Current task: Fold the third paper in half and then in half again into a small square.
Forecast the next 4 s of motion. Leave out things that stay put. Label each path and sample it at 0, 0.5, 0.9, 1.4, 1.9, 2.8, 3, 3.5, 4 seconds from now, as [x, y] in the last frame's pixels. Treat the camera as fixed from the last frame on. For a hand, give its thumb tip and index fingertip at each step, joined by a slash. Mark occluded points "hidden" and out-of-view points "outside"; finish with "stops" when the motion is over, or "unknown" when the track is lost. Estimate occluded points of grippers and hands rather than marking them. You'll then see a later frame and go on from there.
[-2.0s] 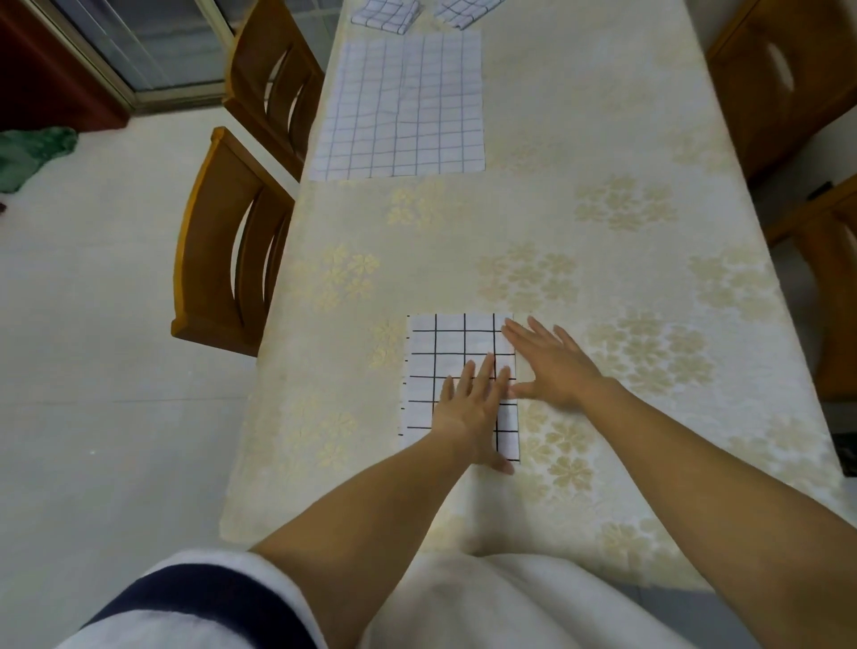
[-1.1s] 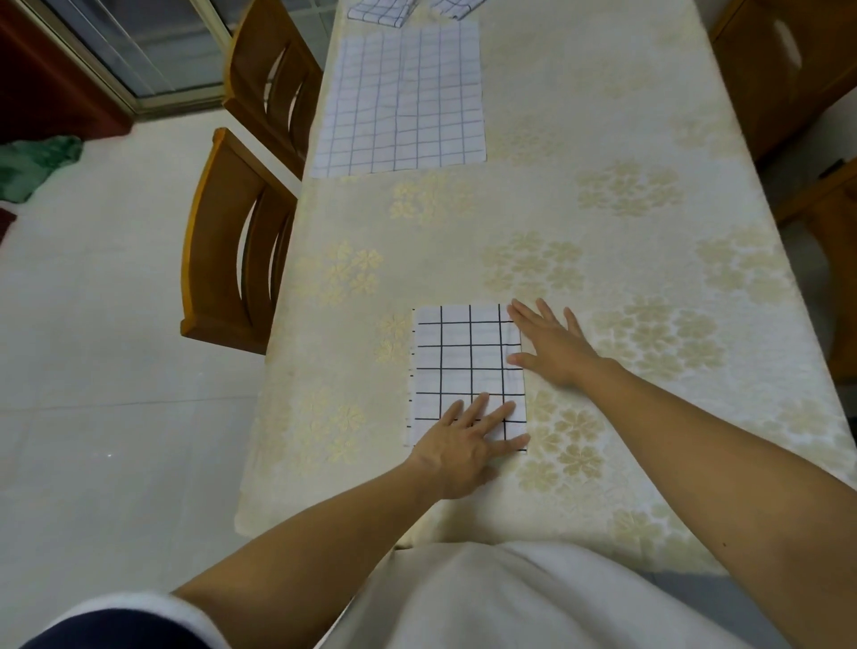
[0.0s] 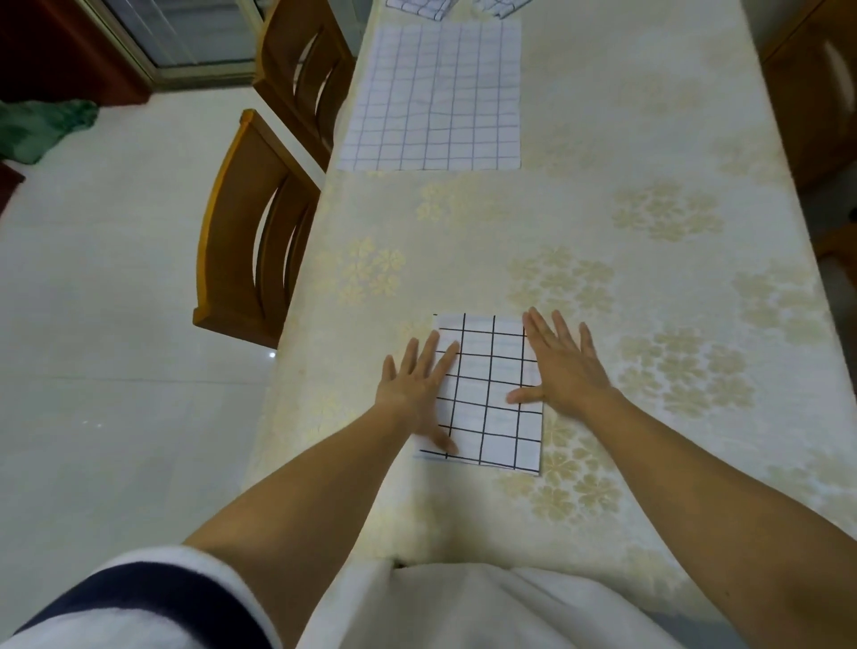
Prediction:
white cloth with black grid: [485, 389] [485, 389] [485, 389] [485, 389] [485, 389] [524, 416] [532, 410] [529, 403] [529, 403]
left hand: [455, 451]/[449, 341] [469, 454]/[477, 345] [458, 458]/[457, 349] [481, 401]/[476, 315] [481, 376]/[465, 305] [493, 350]/[480, 354] [469, 352]/[462, 358] [523, 434]/[515, 346] [489, 461]/[485, 351]
right hand: [504, 398]/[530, 313] [483, 447]/[495, 346] [503, 455]/[520, 353] [486, 378]/[513, 317] [535, 368]/[560, 359] [586, 364]/[596, 382] [596, 354]/[592, 353] [505, 401]/[522, 336] [565, 392]/[599, 350]

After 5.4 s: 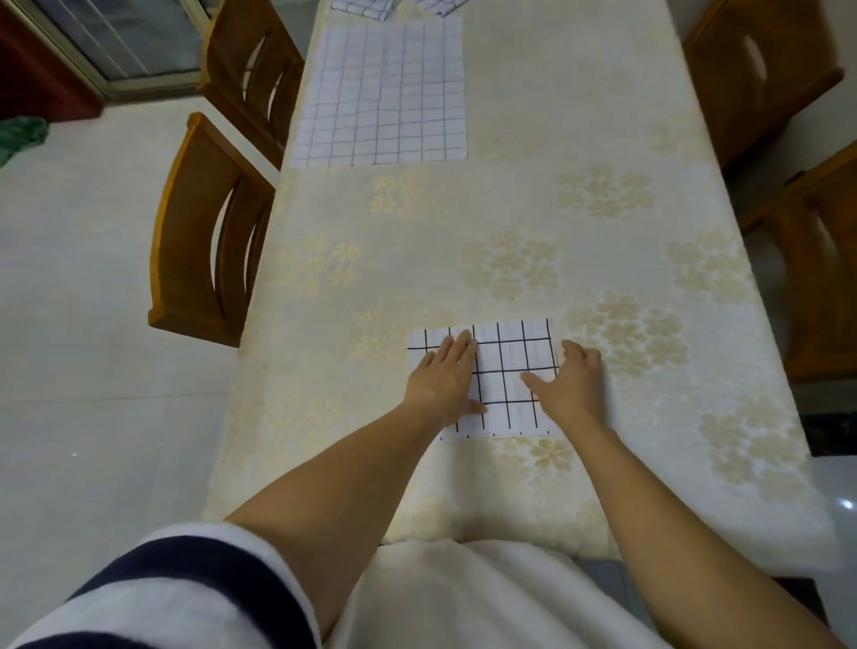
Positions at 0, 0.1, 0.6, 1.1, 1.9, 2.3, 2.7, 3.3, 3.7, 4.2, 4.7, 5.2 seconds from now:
white cloth with black grid: [485, 379] [485, 379] [482, 377] [480, 375] [442, 365] [438, 380] [441, 380] [449, 385] [444, 380] [458, 377] stops
left hand: [485, 404]/[469, 335] [485, 405]/[468, 334] [484, 419]/[469, 326] [486, 415]/[467, 328] [396, 399]/[393, 362] [401, 380]/[400, 355] [420, 346]/[426, 313] [425, 331]/[419, 335] [428, 328]/[413, 343] [424, 365]/[398, 348] [438, 417]/[420, 343] [450, 371]/[449, 332]
right hand: [524, 375]/[566, 345] [528, 371]/[569, 350] [542, 366]/[541, 381] [524, 358]/[518, 370] [418, 374]/[439, 334] [443, 401]/[439, 372] [438, 397]/[449, 358] [461, 366]/[482, 361] [455, 337]/[466, 358] [498, 334]/[506, 314] [480, 378]/[501, 339] [458, 372]/[468, 332]

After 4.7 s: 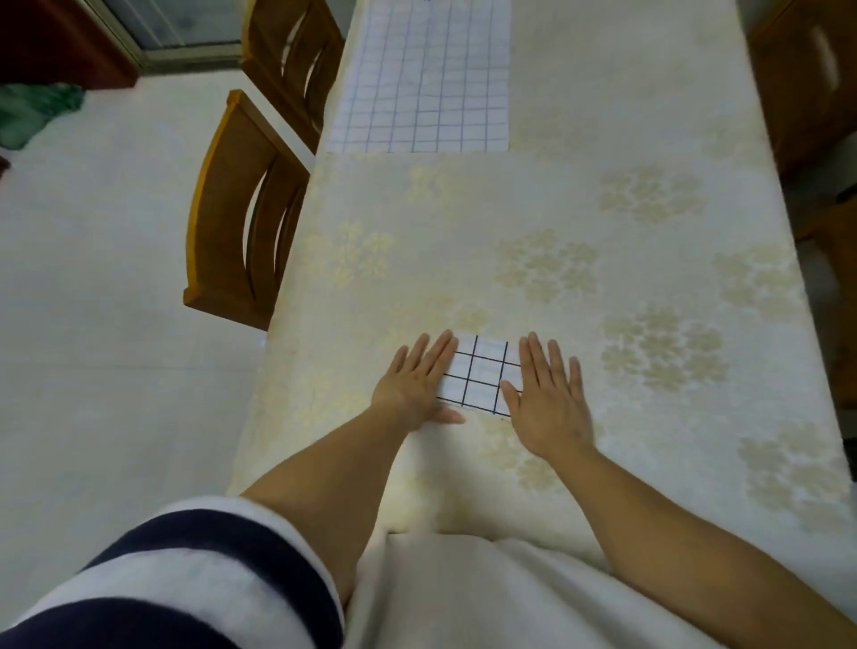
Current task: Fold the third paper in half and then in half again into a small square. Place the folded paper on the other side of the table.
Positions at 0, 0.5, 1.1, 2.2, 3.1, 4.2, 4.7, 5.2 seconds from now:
white cloth with black grid: [483, 375] [483, 375] [483, 375] [422, 392] outside outside outside outside
left hand: [463, 416]/[449, 340] [479, 371]/[480, 331] [478, 373]/[473, 324] [384, 367]/[381, 373] outside outside outside outside
right hand: [509, 380]/[533, 343] [487, 373]/[499, 333] [493, 361]/[511, 329] [437, 370]/[439, 366] outside outside outside outside

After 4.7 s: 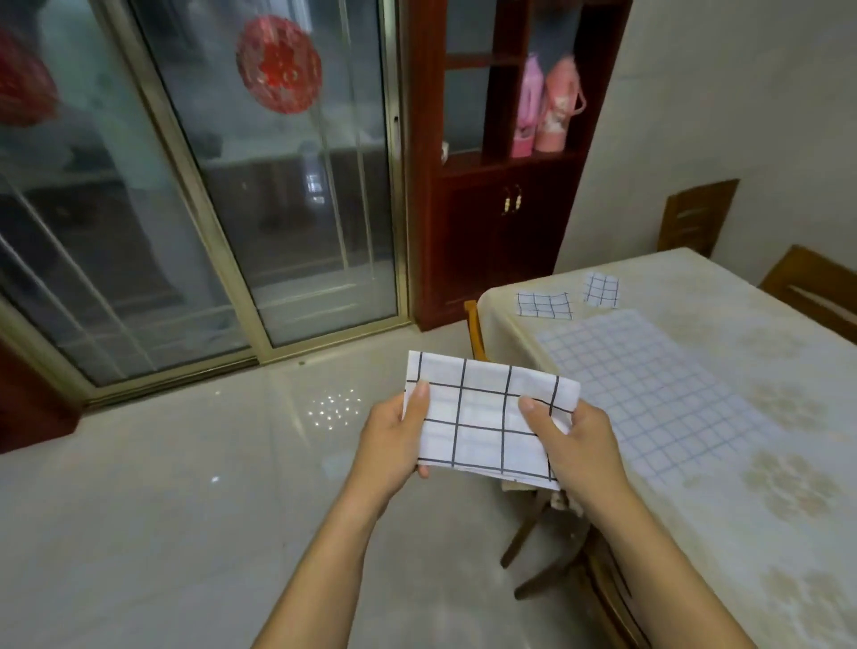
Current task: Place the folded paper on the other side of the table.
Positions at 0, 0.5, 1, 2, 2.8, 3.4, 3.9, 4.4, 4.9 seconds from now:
white cloth with black grid: [487, 418] [445, 272] [439, 215] [531, 179] [620, 202] [665, 260] [654, 299] [656, 293] [661, 306]
left hand: [427, 382]/[448, 416] [408, 238]/[420, 268] [408, 194]/[414, 213] [516, 156]/[513, 173] [628, 176]/[614, 193] [665, 239]/[666, 244] [654, 271]/[661, 272] [658, 273]/[686, 280] [648, 274]/[688, 287]
right hand: [524, 403]/[521, 395] [470, 260]/[468, 255] [456, 202]/[455, 204] [544, 164]/[542, 168] [625, 185]/[617, 185] [675, 250]/[662, 248] [653, 293]/[656, 299] [665, 281]/[687, 286] [658, 280]/[675, 294]

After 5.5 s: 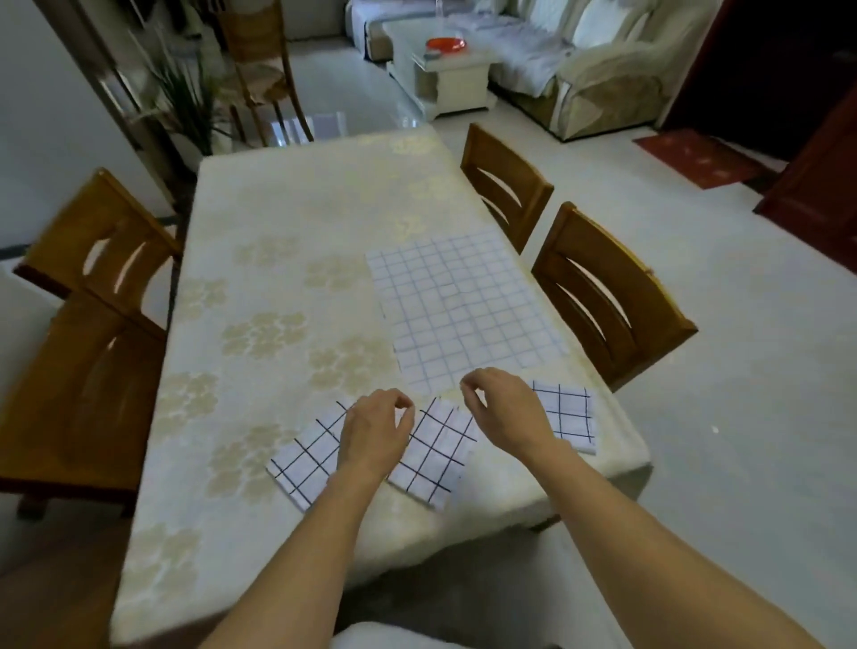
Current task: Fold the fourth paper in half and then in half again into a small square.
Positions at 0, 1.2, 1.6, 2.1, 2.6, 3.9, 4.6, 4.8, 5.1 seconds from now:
left hand: [410, 403]/[410, 403] [696, 229]/[688, 234] [694, 187]/[688, 192] [634, 113]/[626, 120] [569, 100]/[564, 105] [389, 63]/[386, 69] [390, 81]/[390, 89] [375, 93]/[374, 103] [391, 136]/[394, 145]
right hand: [465, 385]/[464, 387] [741, 239]/[732, 243] [713, 194]/[702, 200] [666, 123]/[659, 128] [586, 101]/[579, 106] [395, 60]/[393, 62] [376, 72]/[375, 78] [360, 81]/[359, 88] [368, 123]/[369, 131]

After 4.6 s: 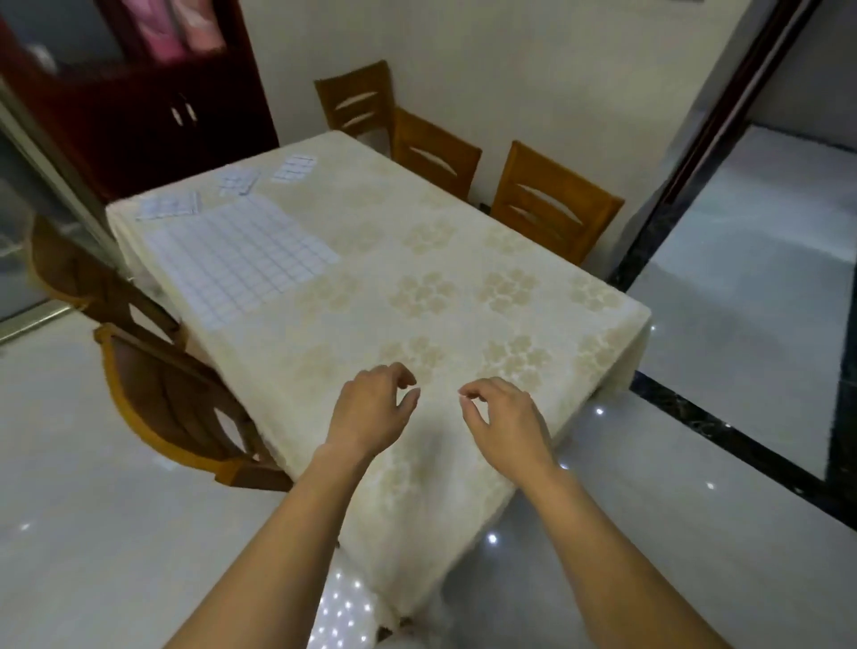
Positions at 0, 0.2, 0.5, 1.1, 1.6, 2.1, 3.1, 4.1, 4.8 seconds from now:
white cloth with pale blue grid: [238, 254] [238, 254] [238, 254] [238, 254] [238, 254] [238, 254] [410, 357] [435, 349] [438, 336]
left hand: [416, 386]/[411, 382] [431, 358]/[426, 356] [376, 347]/[363, 338] [299, 291]/[267, 282] [299, 290]/[272, 288] [395, 363]/[365, 355] [486, 401]/[449, 395] [429, 326]/[403, 314] [403, 311]/[380, 302]
right hand: [465, 398]/[462, 395] [474, 361]/[471, 359] [413, 328]/[409, 329] [320, 281]/[304, 259] [316, 288]/[306, 269] [408, 352]/[395, 327] [458, 379]/[464, 340] [451, 326]/[441, 305] [419, 305]/[408, 288]

